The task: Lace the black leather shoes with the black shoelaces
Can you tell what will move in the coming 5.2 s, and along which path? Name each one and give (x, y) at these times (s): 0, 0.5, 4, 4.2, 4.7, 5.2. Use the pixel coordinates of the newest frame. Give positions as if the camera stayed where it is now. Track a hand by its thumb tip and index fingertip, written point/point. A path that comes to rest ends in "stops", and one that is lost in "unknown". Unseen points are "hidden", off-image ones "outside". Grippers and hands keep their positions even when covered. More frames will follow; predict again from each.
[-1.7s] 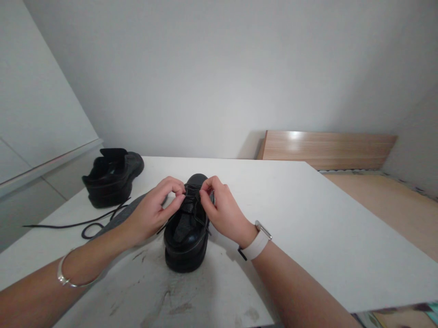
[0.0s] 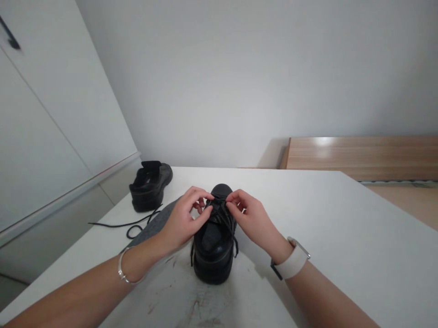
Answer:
left hand: (211, 206)/(213, 200) (208, 201)/(208, 202) (208, 204)/(207, 206) (210, 207)/(208, 204) (211, 212)/(209, 216) (212, 205)/(215, 201)

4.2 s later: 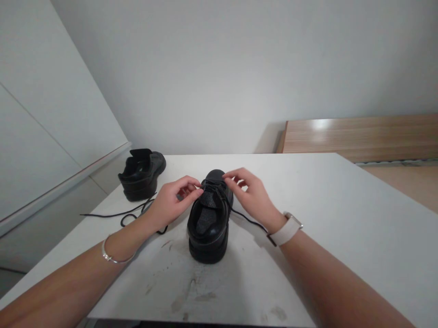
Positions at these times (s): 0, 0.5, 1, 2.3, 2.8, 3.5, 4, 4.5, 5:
left hand: (203, 190)/(201, 188) (203, 196)/(202, 200) (205, 189)/(209, 185) (203, 180)/(200, 177) (181, 168)/(179, 169) (169, 178)/(178, 205) (203, 182)/(208, 179) (206, 181)/(205, 178) (202, 180)/(204, 182)
right hand: (227, 176)/(224, 176) (223, 187)/(220, 190) (223, 186)/(219, 184) (229, 184)/(228, 178) (260, 166)/(251, 168) (238, 187)/(219, 198) (223, 185)/(218, 180) (226, 184)/(222, 184) (222, 180)/(218, 183)

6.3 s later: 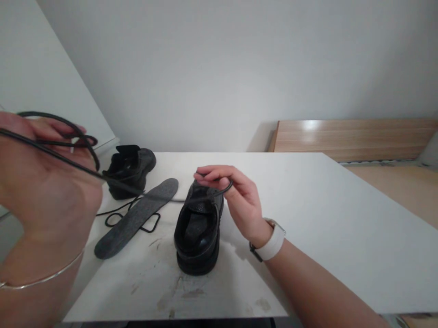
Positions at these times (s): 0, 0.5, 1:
black shoelace: (106, 178) (170, 203) (110, 170)
right hand: (223, 179)/(209, 180) (202, 230)/(167, 217) (204, 208)/(201, 189)

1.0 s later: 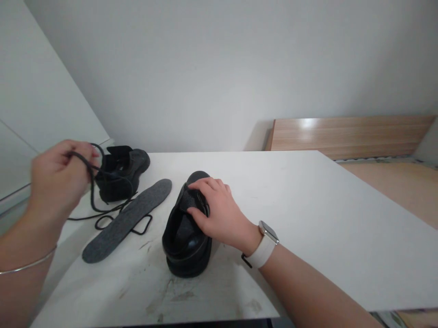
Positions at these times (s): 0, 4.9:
black leather shoe: (189, 227) (177, 177)
left hand: (108, 155)/(111, 160) (145, 168)/(154, 139)
right hand: (190, 209)/(187, 190) outside

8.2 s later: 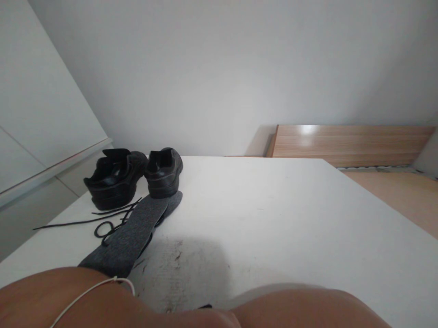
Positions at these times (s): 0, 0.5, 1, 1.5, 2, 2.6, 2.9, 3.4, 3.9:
black leather shoe: (164, 172) (164, 172) (164, 172) (165, 173) (175, 172) (215, 178) (223, 198) (221, 222) (229, 232)
gray felt insole: (132, 235) (132, 235) (132, 235) (132, 235) (161, 216) (194, 231) (265, 250) (274, 229) (287, 237)

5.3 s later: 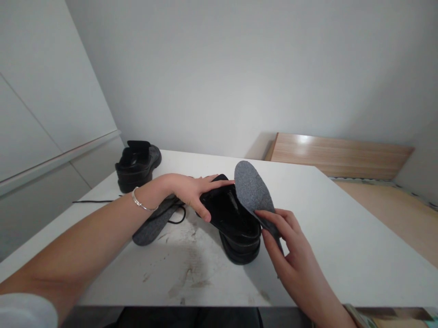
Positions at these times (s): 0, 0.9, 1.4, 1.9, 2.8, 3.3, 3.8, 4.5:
black leather shoe: (231, 220) (223, 230) (228, 230) (237, 231) (245, 215) (246, 221) (244, 224) (241, 224)
gray felt insole: (259, 204) (258, 209) (261, 207) (245, 225) (246, 236) (298, 201) hidden hidden
left hand: (206, 223)/(232, 185) (212, 213)/(236, 195) (225, 208)/(235, 197) (229, 194)/(244, 184) (234, 207)/(247, 192) (226, 224)/(247, 191) stops
right hand: (266, 229)/(256, 213) (262, 229)/(258, 221) (266, 229)/(260, 219) (263, 247)/(251, 235) (267, 255)/(252, 243) (295, 233)/(289, 215) unknown

